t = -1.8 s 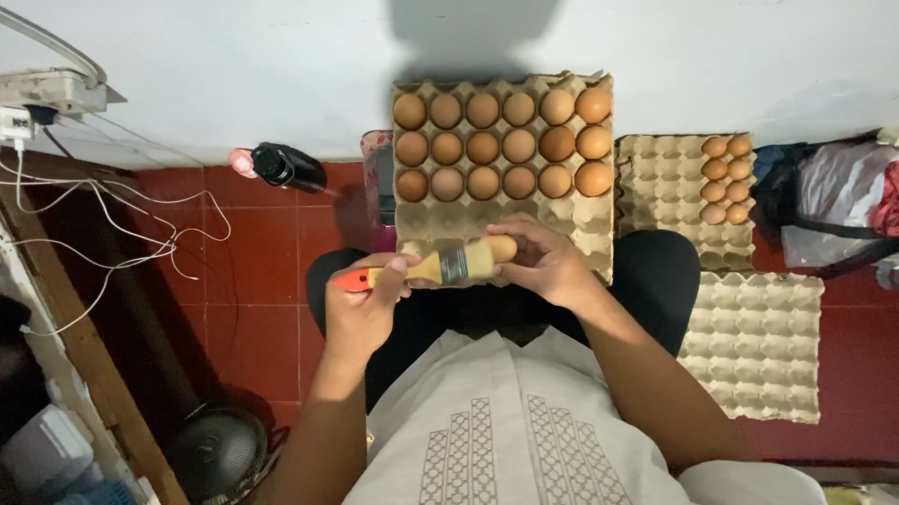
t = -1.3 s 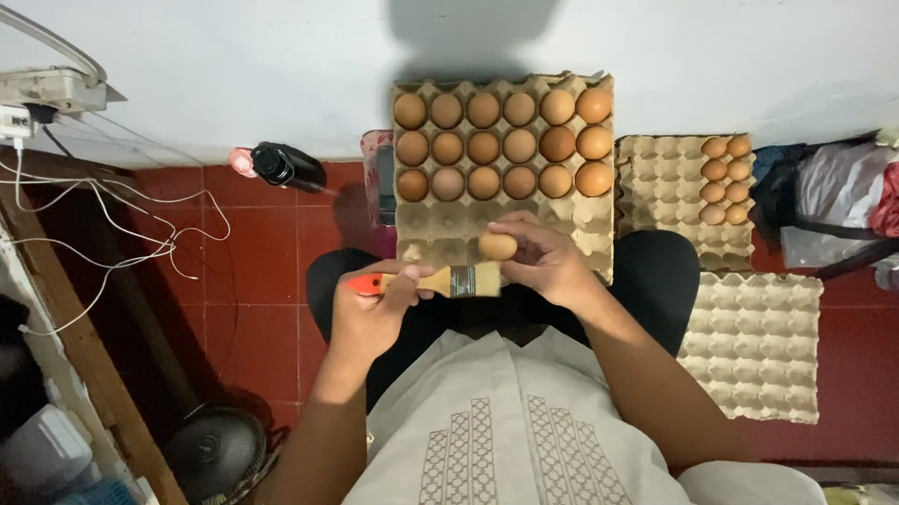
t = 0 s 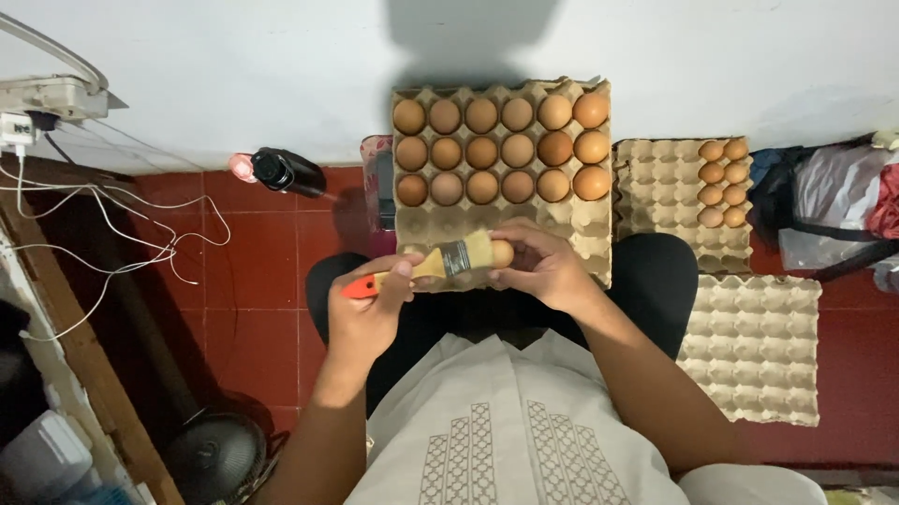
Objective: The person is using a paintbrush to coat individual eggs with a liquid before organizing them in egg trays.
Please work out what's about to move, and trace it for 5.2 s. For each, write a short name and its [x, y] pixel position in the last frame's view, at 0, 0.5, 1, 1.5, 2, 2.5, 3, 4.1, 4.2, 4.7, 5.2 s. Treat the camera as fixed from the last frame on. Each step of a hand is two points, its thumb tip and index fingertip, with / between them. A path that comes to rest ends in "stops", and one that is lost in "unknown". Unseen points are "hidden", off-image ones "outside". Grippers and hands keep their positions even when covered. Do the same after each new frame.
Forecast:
paintbrush with red-tipped handle: [424, 267] [426, 278] [429, 284] [431, 265] [426, 266] [430, 278] [439, 284] [428, 267] [423, 271] [423, 263] [440, 272]
left hand: [412, 267]/[425, 261] [419, 271]/[429, 267] [425, 273]/[439, 271] [422, 266]/[432, 262] [415, 264]/[429, 258] [420, 268]/[437, 265] [435, 278]/[443, 267] [418, 271]/[427, 265] [414, 273]/[423, 265] [416, 268]/[423, 262] [433, 273]/[438, 269]

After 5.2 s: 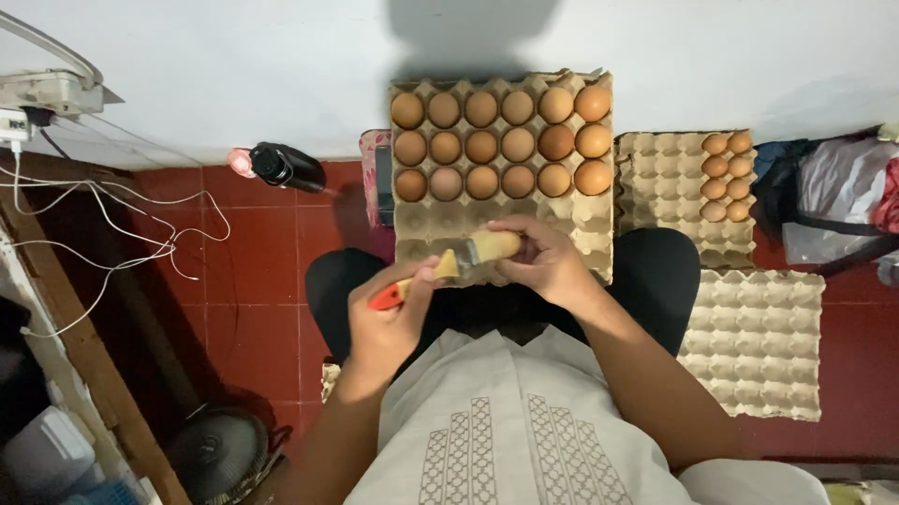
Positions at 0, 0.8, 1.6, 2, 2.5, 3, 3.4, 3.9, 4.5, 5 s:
paintbrush with red-tipped handle: [440, 269] [447, 279] [460, 277] [447, 279] [421, 273] [418, 265] [459, 276] [458, 281] [451, 280] [413, 275]
left hand: [432, 270]/[438, 266] [440, 284]/[449, 276] [456, 283]/[460, 273] [440, 284]/[447, 278] [413, 275]/[425, 271] [412, 270]/[419, 262] [455, 282]/[459, 275] [457, 284]/[461, 278] [446, 287]/[452, 281] [405, 278]/[414, 276]

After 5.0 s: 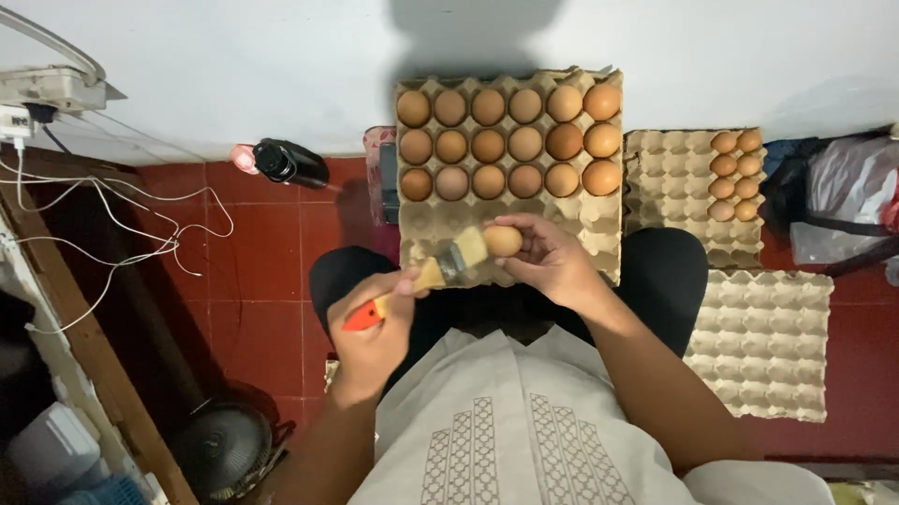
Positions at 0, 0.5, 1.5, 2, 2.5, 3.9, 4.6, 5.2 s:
paintbrush with red-tipped handle: [420, 278] [420, 264] [463, 284] [463, 284] [468, 294] [440, 272] [425, 272] [430, 277]
left hand: [412, 281]/[421, 279] [414, 269]/[422, 265] [461, 294]/[465, 279] [457, 290]/[463, 280] [465, 298]/[471, 292] [438, 275]/[445, 271] [408, 269]/[421, 261] [410, 276]/[422, 268]

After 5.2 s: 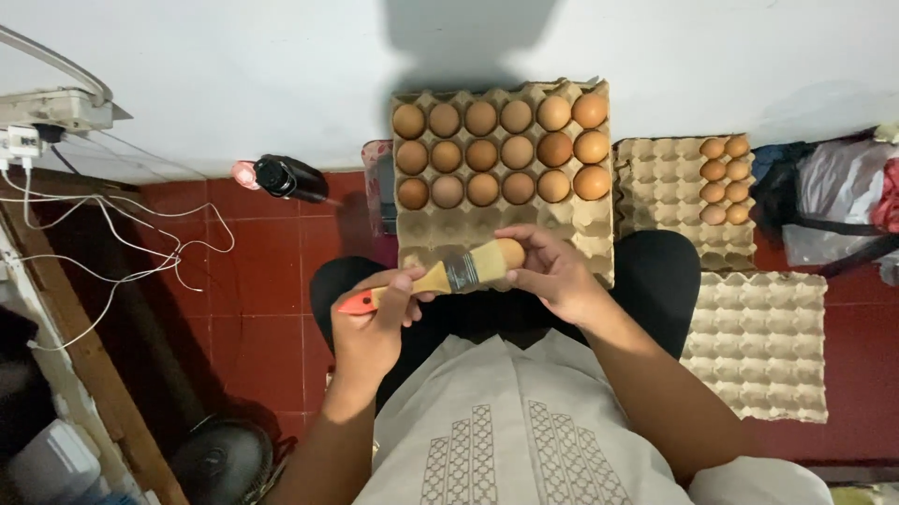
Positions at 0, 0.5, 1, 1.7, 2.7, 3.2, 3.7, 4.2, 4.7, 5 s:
paintbrush with red-tipped handle: [426, 281] [303, 259] [339, 261] [343, 255] [341, 242] [334, 242] [328, 243] [335, 241] [343, 247] [320, 262]
brown egg: [507, 252] [587, 239] [596, 223] stops
pale brown egg: [714, 215] [714, 215] [714, 215] [714, 215] [714, 215] [714, 215] [716, 210] [722, 211] [830, 209] [683, 220]
left hand: [407, 279]/[418, 272] [290, 269]/[294, 253] [335, 272]/[333, 258] [343, 261]/[340, 249] [348, 245]/[341, 236] [339, 243]/[335, 238] [332, 243]/[330, 235] [341, 238]/[335, 236] [353, 251]/[343, 241] [327, 268]/[318, 253]
right hand: [504, 276]/[501, 233] [589, 258]/[601, 210] [602, 233]/[609, 203] [613, 239]/[626, 203] [686, 223]/[683, 223] [715, 210]/[729, 217] [706, 211]/[738, 211] [723, 209]/[735, 216] [855, 211]/[824, 207] [691, 225]/[684, 228]

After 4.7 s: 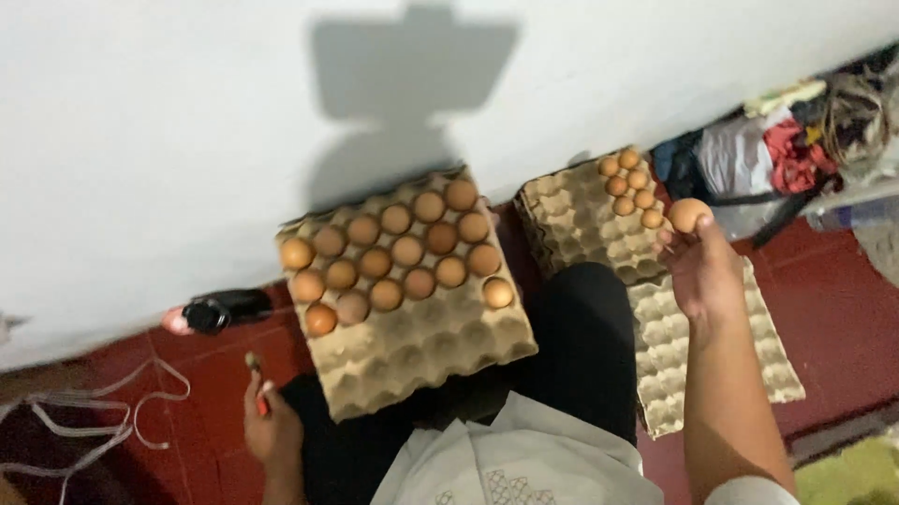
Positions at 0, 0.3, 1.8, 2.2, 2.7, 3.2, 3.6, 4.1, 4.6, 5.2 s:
paintbrush with red-tipped handle: [257, 384] [228, 416] [290, 434] [286, 435] [284, 437] [287, 443] [292, 451] [290, 432] [294, 420] [307, 412]
pale brown egg: [688, 215] [539, 291] [384, 371] [381, 373] [381, 376] [381, 376] [376, 384] [380, 378] [380, 371] [387, 359]
left hand: [267, 386]/[257, 376] [238, 418]/[224, 407] [278, 441]/[282, 430] [279, 441]/[278, 432] [276, 438]/[278, 433] [277, 445]/[282, 442] [297, 450]/[296, 446] [286, 434]/[290, 427] [283, 433]/[287, 416] [291, 416]/[301, 402]
right hand: [705, 215]/[683, 213] [546, 293]/[540, 299] [380, 396]/[370, 349] [376, 398]/[368, 351] [374, 401]/[369, 355] [376, 397]/[367, 356] [371, 401]/[358, 365] [374, 399]/[361, 360] [375, 403]/[369, 351] [387, 383]/[374, 340]

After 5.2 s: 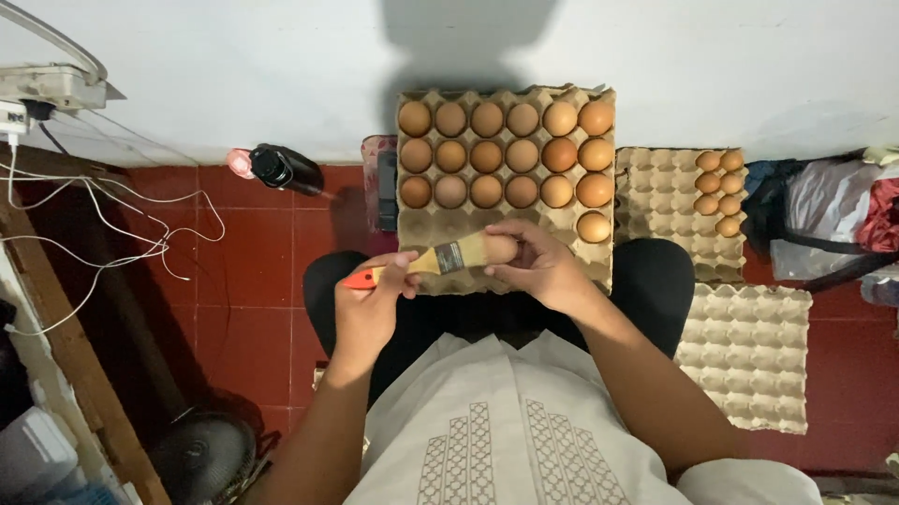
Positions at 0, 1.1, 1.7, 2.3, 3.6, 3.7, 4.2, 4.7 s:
paintbrush with red-tipped handle: [419, 264] [425, 290] [440, 285] [446, 286] [437, 284] [421, 272] [405, 267] [412, 267]
left hand: [405, 261]/[415, 254] [416, 282]/[425, 275] [433, 285]/[440, 278] [441, 284]/[447, 278] [432, 282]/[440, 277] [416, 274]/[417, 268] [394, 269]/[404, 262] [409, 267]/[412, 262]

